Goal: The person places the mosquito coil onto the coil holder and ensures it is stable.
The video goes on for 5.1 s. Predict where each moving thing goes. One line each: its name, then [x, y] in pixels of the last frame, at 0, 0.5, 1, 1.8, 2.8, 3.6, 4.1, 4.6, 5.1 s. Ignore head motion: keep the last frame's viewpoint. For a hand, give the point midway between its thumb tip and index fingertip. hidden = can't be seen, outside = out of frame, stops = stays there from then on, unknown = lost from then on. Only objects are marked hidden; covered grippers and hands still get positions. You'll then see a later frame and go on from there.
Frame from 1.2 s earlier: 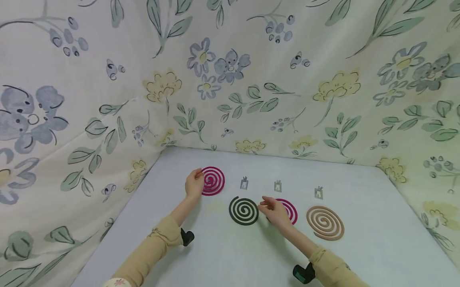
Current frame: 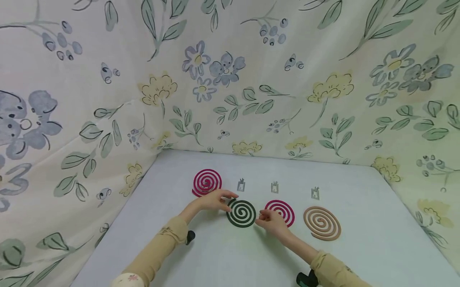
dark green mosquito coil: [242, 213] [241, 213] [241, 214] [242, 214] [246, 203] [250, 184] [251, 173] [250, 168] [247, 171]
left hand: [234, 205] [232, 210] [233, 212] [232, 214] [234, 205] [235, 184] [236, 176] stops
right hand: [257, 220] [253, 226] [250, 225] [251, 224] [257, 207] [265, 188] [266, 177] [265, 172] [260, 177]

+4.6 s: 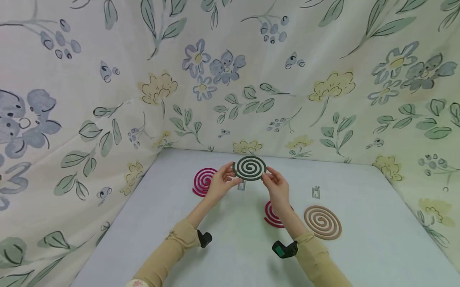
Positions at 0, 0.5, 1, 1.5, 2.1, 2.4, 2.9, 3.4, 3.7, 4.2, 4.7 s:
dark green mosquito coil: [250, 167] [247, 171] [248, 171] [246, 175] stops
left hand: [237, 172] [235, 173] [236, 174] [235, 177] stops
right hand: [265, 171] [261, 176] [260, 176] [258, 180] [256, 182] stops

